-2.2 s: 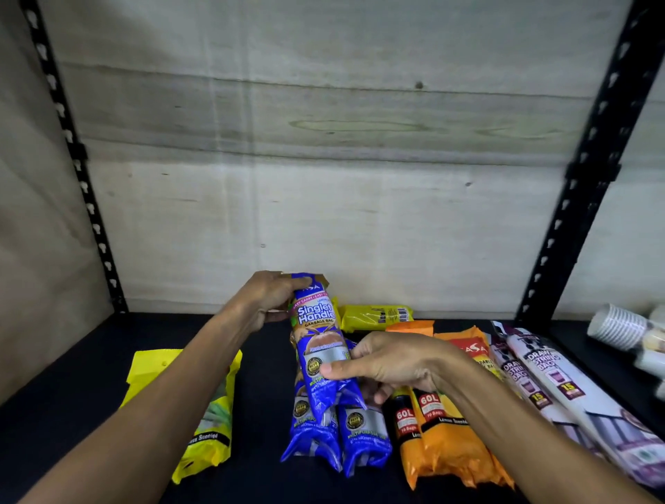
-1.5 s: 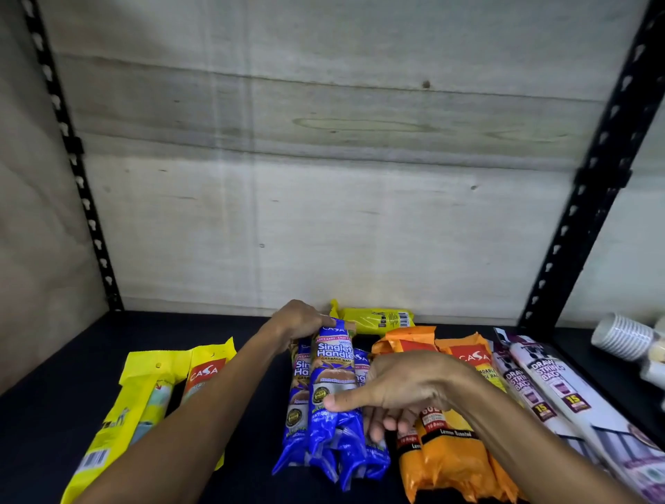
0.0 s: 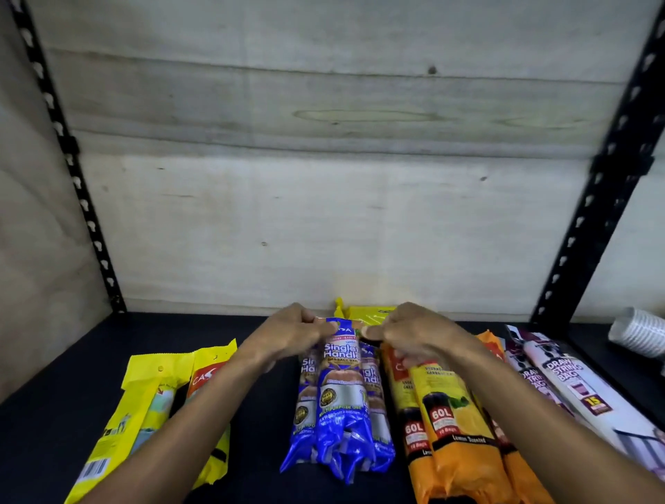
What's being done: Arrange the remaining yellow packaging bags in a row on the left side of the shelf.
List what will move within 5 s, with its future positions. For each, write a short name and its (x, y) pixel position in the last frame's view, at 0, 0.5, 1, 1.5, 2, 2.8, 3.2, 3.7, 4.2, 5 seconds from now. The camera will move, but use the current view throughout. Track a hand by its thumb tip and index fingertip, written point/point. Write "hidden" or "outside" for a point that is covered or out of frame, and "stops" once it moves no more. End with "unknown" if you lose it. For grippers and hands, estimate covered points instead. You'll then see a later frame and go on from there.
yellow garbage bag pack: (369, 314) (380, 312) (379, 309) (363, 267) (302, 261) (272, 284) (263, 331) (261, 374) (254, 378) (249, 386)
yellow garbage bag pack: (205, 385) (205, 385) (205, 385) (205, 385) (205, 385) (205, 385) (205, 385) (205, 385) (213, 420) (209, 383)
left hand: (340, 322)/(324, 330) (357, 296)/(344, 310) (367, 294)/(352, 307) (344, 249)/(322, 260) (289, 228)/(272, 234) (277, 260)/(270, 236) (274, 302)/(274, 284) (280, 351)/(279, 331) (223, 386)/(218, 346) (212, 396)/(216, 346)
right hand: (359, 327)/(379, 345) (406, 303)/(426, 312) (395, 301)/(415, 312) (384, 275)/(398, 283) (319, 299)/(357, 256) (270, 290)/(273, 324) (262, 330)/(275, 345) (269, 385)/(289, 367) (256, 394)/(275, 338) (247, 419)/(271, 362)

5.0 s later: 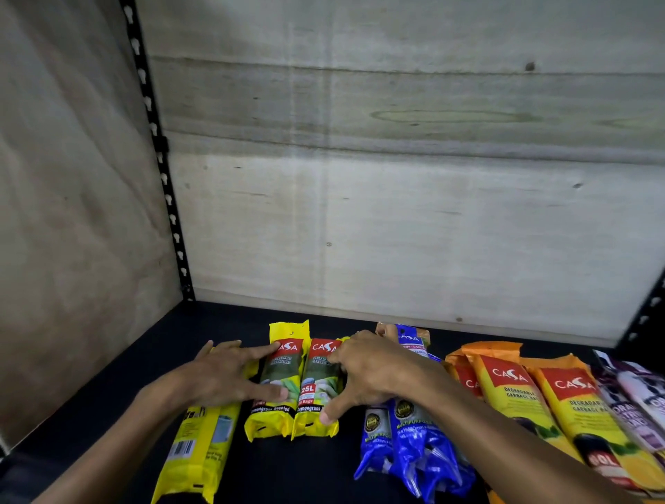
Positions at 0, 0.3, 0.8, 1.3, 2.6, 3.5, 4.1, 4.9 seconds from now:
yellow garbage bag pack: (319, 387) (316, 388) (314, 389) (329, 358) stops
yellow garbage bag pack: (279, 379) (275, 381) (262, 397) stops
yellow garbage bag pack: (205, 431) (205, 431) (198, 438) (217, 388) (294, 352) (293, 362) (292, 370) (290, 379)
left hand: (287, 394)/(282, 343) (283, 398)/(278, 345) (244, 391)/(213, 357) (234, 332)/(241, 317) (301, 305)/(293, 309) (278, 321)/(281, 312) (283, 353)/(286, 337) (271, 367)/(280, 348)
right hand: (318, 420)/(335, 364) (312, 422)/(335, 373) (298, 398)/(321, 359) (243, 371)/(260, 358) (235, 402)/(291, 362) (279, 364)/(308, 362) (295, 355)/(310, 353) (284, 365)/(310, 356)

